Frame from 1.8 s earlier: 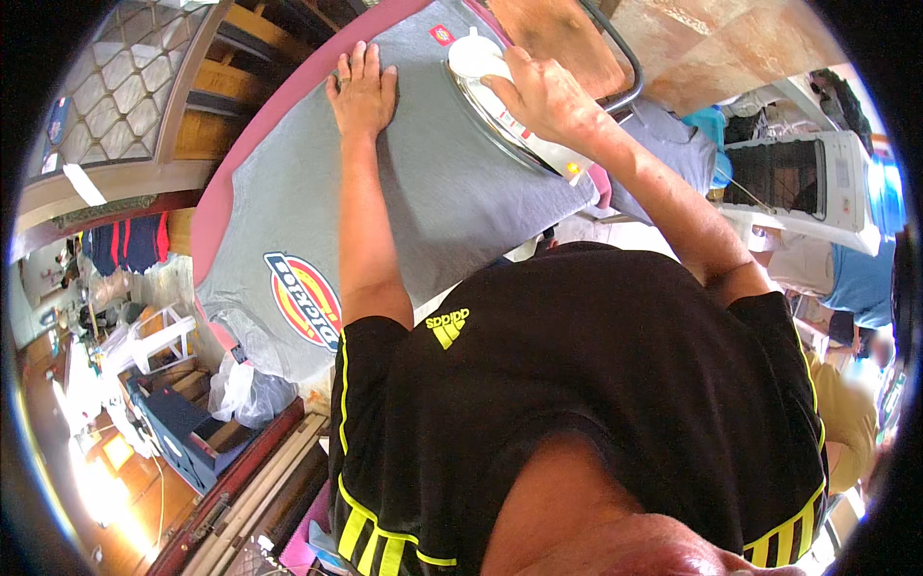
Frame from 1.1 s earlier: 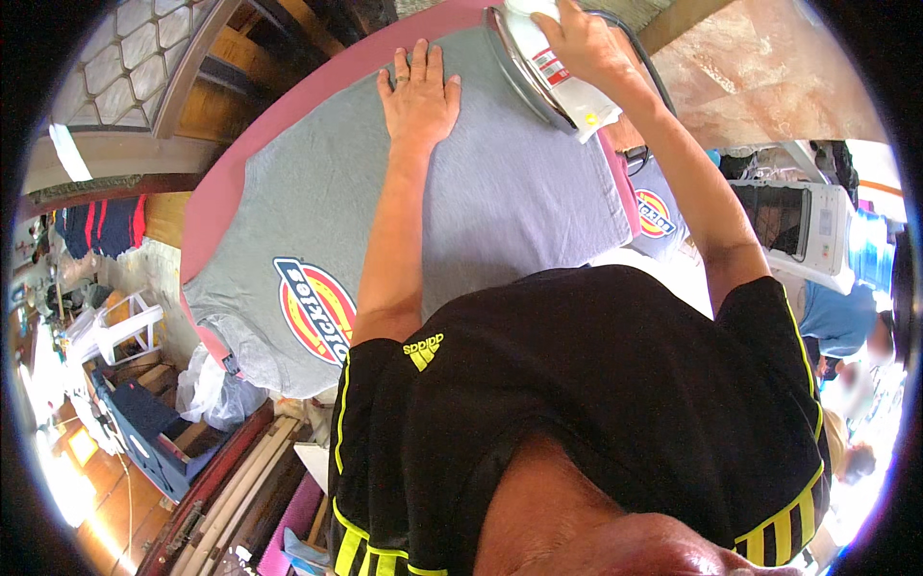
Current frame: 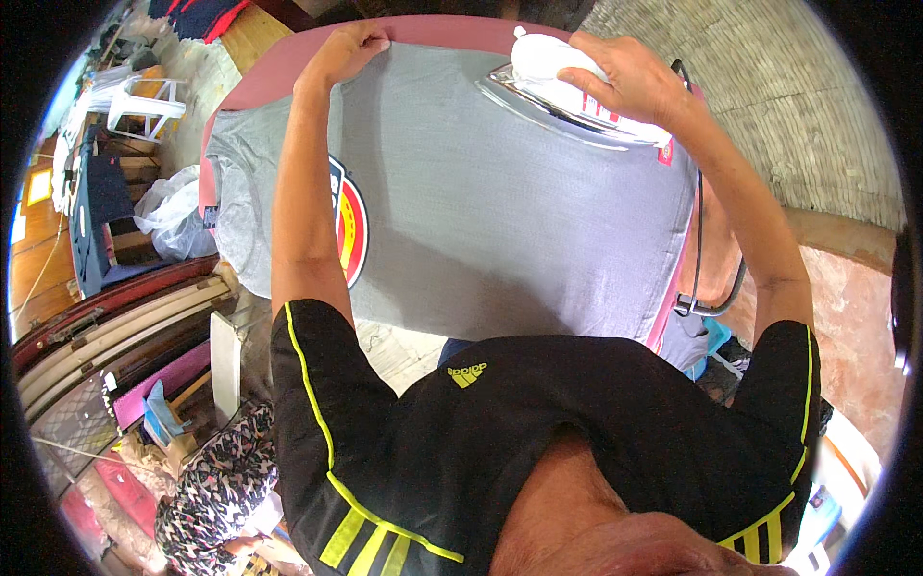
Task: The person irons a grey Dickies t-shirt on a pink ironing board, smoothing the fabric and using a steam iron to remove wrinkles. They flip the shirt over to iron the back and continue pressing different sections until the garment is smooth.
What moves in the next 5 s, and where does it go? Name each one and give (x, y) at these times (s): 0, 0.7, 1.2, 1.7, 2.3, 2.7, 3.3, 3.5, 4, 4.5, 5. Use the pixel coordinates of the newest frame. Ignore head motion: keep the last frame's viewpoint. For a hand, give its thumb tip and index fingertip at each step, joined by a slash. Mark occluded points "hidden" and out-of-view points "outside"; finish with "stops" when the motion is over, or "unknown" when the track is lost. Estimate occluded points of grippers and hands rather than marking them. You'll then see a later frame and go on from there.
white steam iron: (573, 92) (476, 63) (512, 81) (683, 140) (474, 137) (437, 158) (584, 201) (633, 242) (477, 275) (410, 133) (502, 108)
left hand: (384, 45)/(386, 37) (378, 45)/(378, 40) (467, 138)/(414, 100) (654, 286)/(652, 221) (637, 323)/(651, 286) (531, 299)/(518, 255) (548, 336)/(556, 320) (555, 348)/(560, 336) (460, 340)/(470, 343) (371, 231)/(362, 226) (386, 84)/(390, 62)
right hand: (560, 73)/(573, 54) (442, 32)/(474, 19) (473, 48)/(495, 35) (692, 124)/(689, 99) (413, 114)/(435, 91) (386, 143)/(410, 115) (570, 182)/(585, 156) (630, 222)/(644, 196) (461, 270)/(486, 246) (374, 107)/(404, 82) (485, 89)/(504, 71)

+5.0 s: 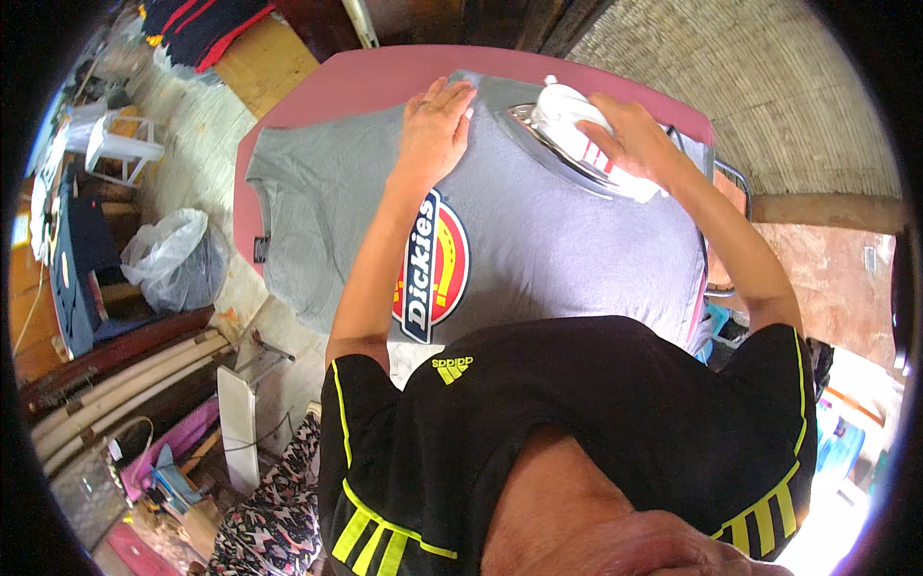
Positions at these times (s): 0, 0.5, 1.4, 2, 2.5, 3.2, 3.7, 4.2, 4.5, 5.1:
white steam iron: (588, 141) (574, 131) (709, 177) (579, 141) (461, 87) (304, 134) (310, 127) (300, 133) (301, 133) (307, 138)
grey Dickies t-shirt: (490, 216) (490, 216) (490, 216) (490, 216) (496, 222) (427, 220) (397, 254) stops
left hand: (467, 111)/(467, 90) (478, 106)/(466, 72) (620, 265)/(633, 208) (539, 237)/(536, 221) (280, 136)/(269, 139) (250, 162)/(236, 164) (360, 266)/(343, 257) (353, 267)/(339, 259) (355, 267)/(340, 259) (381, 267)/(366, 257)
right hand: (578, 125)/(586, 110) (558, 100)/(573, 91) (723, 127)/(724, 121) (569, 119)/(580, 107) (458, 78)/(459, 59) (254, 125)/(274, 107) (256, 120)/(275, 98) (246, 125)/(266, 101) (251, 122)/(265, 103) (260, 128)/(281, 104)

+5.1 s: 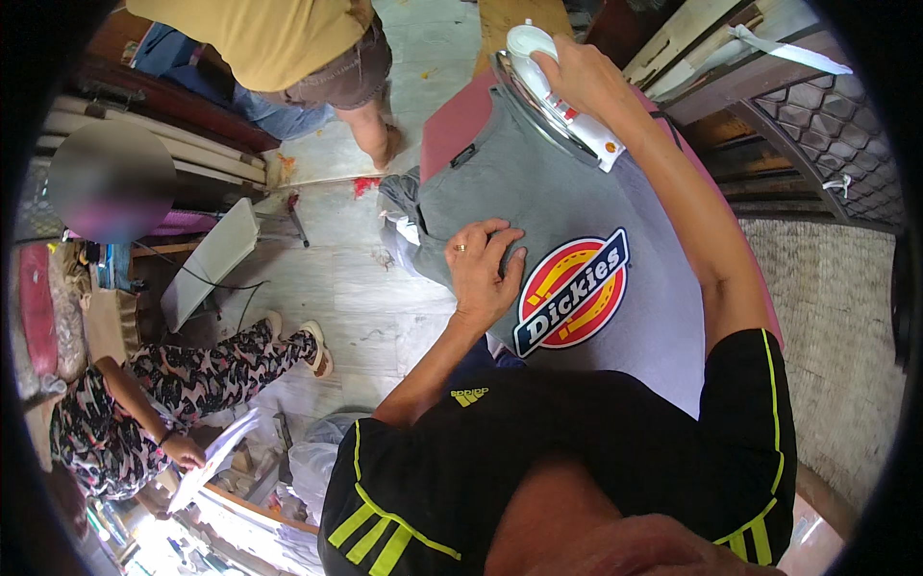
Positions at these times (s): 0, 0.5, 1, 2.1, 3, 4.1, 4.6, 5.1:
white steam iron: (555, 101) (562, 103) (570, 107) (557, 105) (568, 96) (662, 183) (606, 146) (707, 243)
grey Dickies t-shirt: (584, 266) (584, 266) (587, 271) (587, 292) stops
left hand: (519, 255)/(519, 236) (512, 244)/(510, 222) (492, 93)/(485, 79) (556, 228)/(557, 197) (566, 228)/(564, 201) (651, 336)/(666, 293) (707, 278)/(729, 261) (681, 389)/(710, 375)
right hand: (534, 54)/(558, 56) (544, 62)/(566, 60) (551, 64)/(573, 63) (529, 52)/(551, 51) (549, 46)/(574, 47) (654, 156)/(661, 142) (581, 110)/(595, 99) (708, 227)/(716, 218)

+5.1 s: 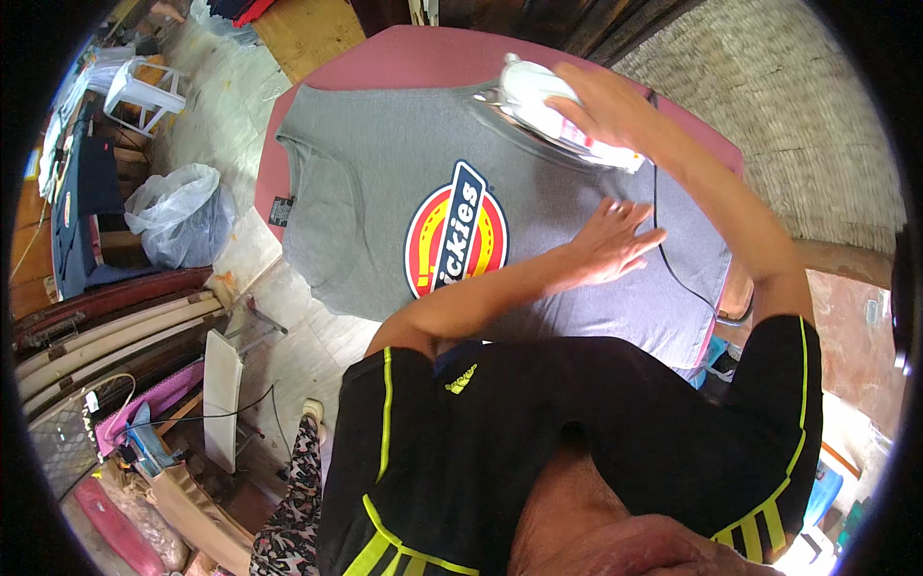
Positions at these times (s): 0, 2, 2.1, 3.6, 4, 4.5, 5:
white steam iron: (560, 118) (371, 110) (363, 111) (609, 294) (575, 352) (576, 321) (606, 146)
left hand: (640, 262)/(661, 233) (548, 269)/(549, 222) (548, 268)/(549, 222) (496, 295)/(492, 283) (437, 226)/(402, 187) (432, 225)/(398, 188) (434, 231)/(397, 196)
right hand: (547, 103)/(556, 87) (328, 99)/(348, 77) (318, 100)/(338, 78) (611, 290)/(625, 267) (573, 364)/(580, 332) (578, 327)/(589, 298) (601, 90)/(617, 81)

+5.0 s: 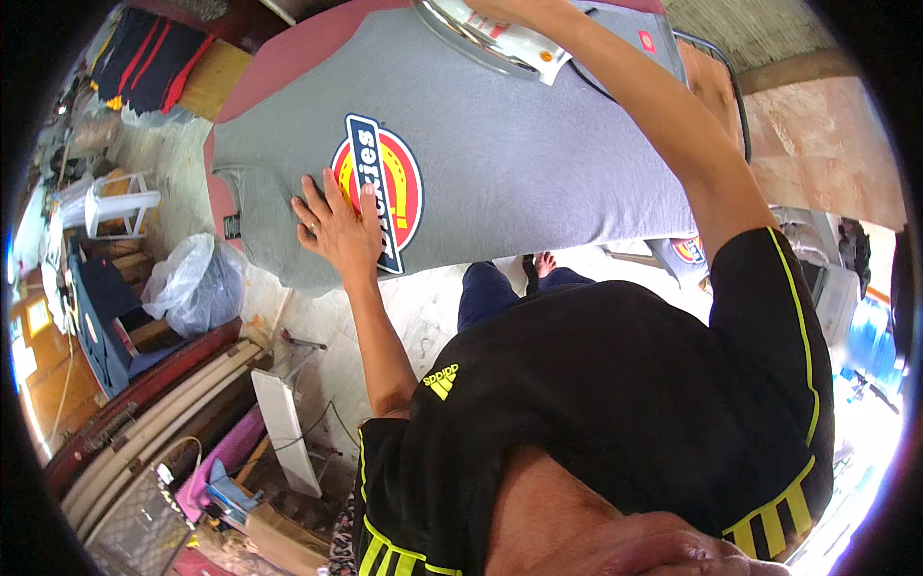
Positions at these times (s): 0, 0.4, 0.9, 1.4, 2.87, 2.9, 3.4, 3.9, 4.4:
white steam iron: (490, 36) (552, 105) (680, 246) (572, 30) (616, 58) (619, 53) (674, 128) (717, 124) (730, 119)
left hand: (368, 186)/(326, 172) (431, 69)/(413, 40) (493, 52)/(478, 16) (488, 47)/(471, 14) (511, 29)/outside (515, 29)/outside (508, 30)/outside (551, 22)/outside (602, 22)/(605, 18)
right hand: outside (543, 80)/(557, 69) (699, 210)/(709, 211) outside (622, 16)/(628, 11) (612, 10)/(616, 5) (682, 94)/(684, 82) (733, 90)/(735, 107) (707, 64)/(717, 21)

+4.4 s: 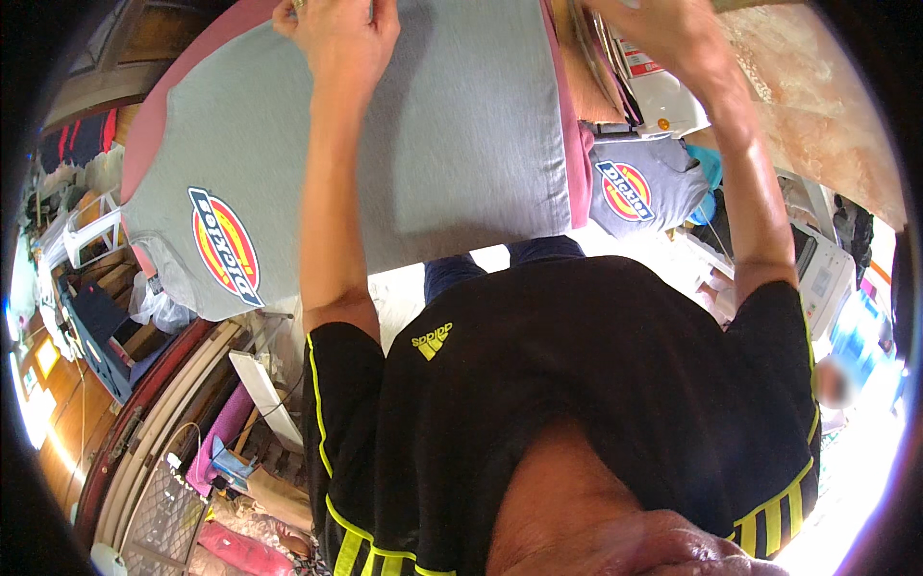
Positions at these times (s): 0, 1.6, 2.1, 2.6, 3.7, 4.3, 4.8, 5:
white steam iron: (646, 72) (666, 87) stops
grey Dickies t-shirt: (368, 151) hidden hidden (173, 86) (359, 76) (355, 73) (355, 65) (355, 61)

